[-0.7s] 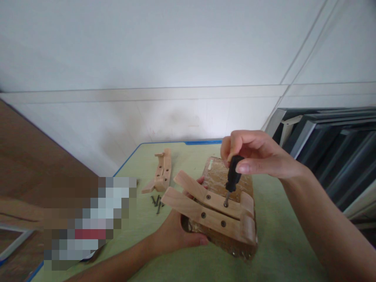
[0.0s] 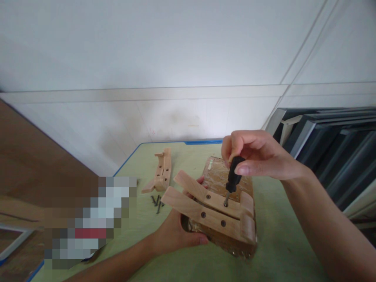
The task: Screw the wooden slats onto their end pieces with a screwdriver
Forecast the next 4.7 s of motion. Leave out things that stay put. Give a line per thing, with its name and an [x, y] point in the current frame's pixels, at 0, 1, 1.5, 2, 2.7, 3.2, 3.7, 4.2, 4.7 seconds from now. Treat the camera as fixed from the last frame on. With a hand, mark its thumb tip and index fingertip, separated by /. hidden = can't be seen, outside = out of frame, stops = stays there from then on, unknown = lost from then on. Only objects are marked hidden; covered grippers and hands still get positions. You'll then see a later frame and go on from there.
right hand: [236, 174]/[244, 164] [227, 162]/[238, 163] [241, 168]/[221, 171] [239, 173]/[222, 172] [233, 175]/[230, 169] [228, 169]/[241, 163] [224, 169]/[251, 161] [229, 185]/[258, 167] [245, 163]/[225, 169]

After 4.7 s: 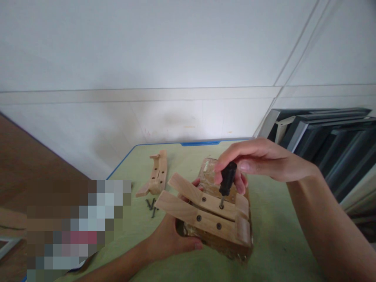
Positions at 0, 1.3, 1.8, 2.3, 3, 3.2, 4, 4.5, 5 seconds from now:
black-handled screwdriver: [227, 181] [228, 202] [227, 200] [227, 198] [225, 189] [229, 192] [225, 192] [226, 189] [223, 198]
wooden slat assembly with taped block: [211, 214] [214, 238] [214, 238] [213, 235] [213, 232] stops
left hand: [200, 251]/[199, 191] outside/[203, 213] outside/[201, 213] outside/[204, 213] outside/[203, 210] outside/[203, 208] [210, 281]/[205, 212] outside/[207, 214] [209, 281]/[208, 214]
right hand: [239, 167]/[219, 173] [238, 183]/[214, 187] [232, 186]/[217, 184] [237, 188]/[219, 183] [230, 178]/[218, 176] [237, 184]/[224, 182] [223, 182]/[229, 181] [214, 174]/[243, 176] [217, 207]/[213, 197]

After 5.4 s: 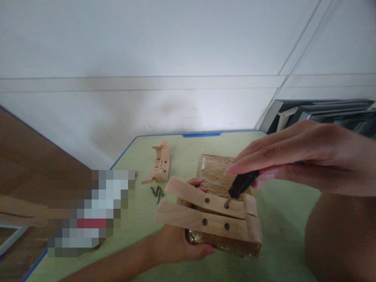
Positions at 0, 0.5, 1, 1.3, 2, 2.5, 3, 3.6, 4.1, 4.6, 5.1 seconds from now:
black-handled screwdriver: [240, 185] [240, 188] [242, 186] [240, 184] [244, 180] [246, 178] [249, 179] [250, 181] [248, 176] [241, 183] [236, 183]
left hand: [213, 251]/[212, 197] [214, 256]/[210, 195] [214, 257]/[209, 196] [214, 258]/[207, 195] [218, 253]/[215, 196] [220, 254]/[218, 199] [220, 254]/[215, 194] [220, 255]/[220, 200] [220, 257]/[217, 200] [214, 252]/[213, 197] [212, 252]/[209, 194]
right hand: [263, 177]/[230, 177] [258, 182]/[234, 181] [250, 182]/[241, 184] [251, 177]/[240, 180] [243, 168]/[252, 176] [239, 172]/[261, 177] [234, 175]/[274, 170] [233, 172]/[278, 171] [237, 172]/[238, 173] [264, 175]/[228, 178] [250, 172]/[226, 173]

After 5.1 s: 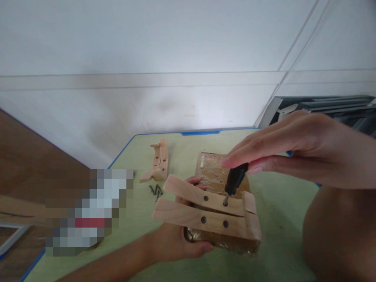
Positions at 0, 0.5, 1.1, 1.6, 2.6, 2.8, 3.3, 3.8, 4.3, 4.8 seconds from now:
black-handled screwdriver: [234, 180] [235, 181] [239, 181] [242, 183] [241, 172] [244, 170] [238, 175] [240, 179] stops
left hand: [211, 250]/[208, 192] [213, 250]/[201, 186] [214, 251]/[199, 180] [217, 251]/[201, 177] [221, 255]/[208, 186] [221, 252]/[206, 182] [212, 249]/[197, 179] [213, 249]/[200, 182] [213, 250]/[201, 182] [213, 249]/[203, 184]
right hand: [250, 168]/[224, 171] [249, 174]/[224, 175] [250, 182]/[235, 182] [249, 193]/[247, 187] [234, 160]/[256, 158] [239, 156]/[242, 159] [257, 164]/[228, 164] [257, 168]/[236, 172] [254, 175]/[238, 175] [253, 181]/[244, 177]

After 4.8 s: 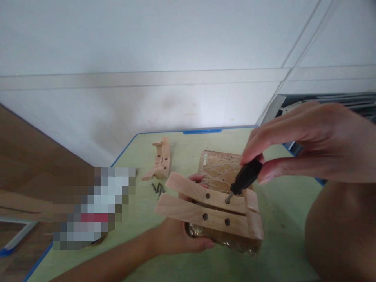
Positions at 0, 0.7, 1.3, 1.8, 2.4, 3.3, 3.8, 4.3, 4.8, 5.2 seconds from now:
black-handled screwdriver: [244, 178] [243, 173] [246, 172] [245, 172] [232, 182] [245, 180] [245, 177] [242, 173] [244, 171] [246, 170]
right hand: [255, 180]/[246, 176] [246, 171]/[253, 167] [237, 157]/[278, 155] [233, 159]/[275, 163] [258, 175]/[222, 180] [264, 177]/[239, 181] [255, 176]/[240, 176] [245, 173]/[240, 173] [235, 159]/[262, 160] [234, 151]/[268, 155]

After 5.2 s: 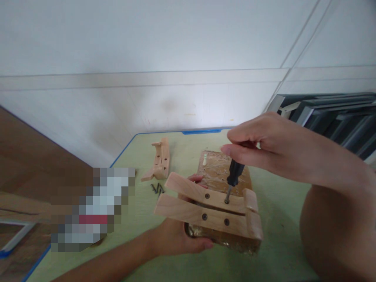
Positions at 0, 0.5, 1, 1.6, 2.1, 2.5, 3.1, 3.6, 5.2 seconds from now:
black-handled screwdriver: [236, 169] [236, 172] [236, 171] [229, 174] [228, 176] [228, 176] [232, 177] [237, 177] [223, 177]
left hand: [213, 250]/[202, 184] [212, 250]/[203, 187] [212, 250]/[204, 187] [208, 242]/[201, 185] [208, 244]/[201, 185] stops
right hand: [225, 152]/[257, 155] [216, 154]/[264, 152] [227, 154]/[252, 162] [249, 163]/[222, 170] [241, 169]/[221, 174] [238, 178]/[229, 180] [235, 180]/[243, 178] [233, 177]/[265, 176] [234, 170]/[209, 176]

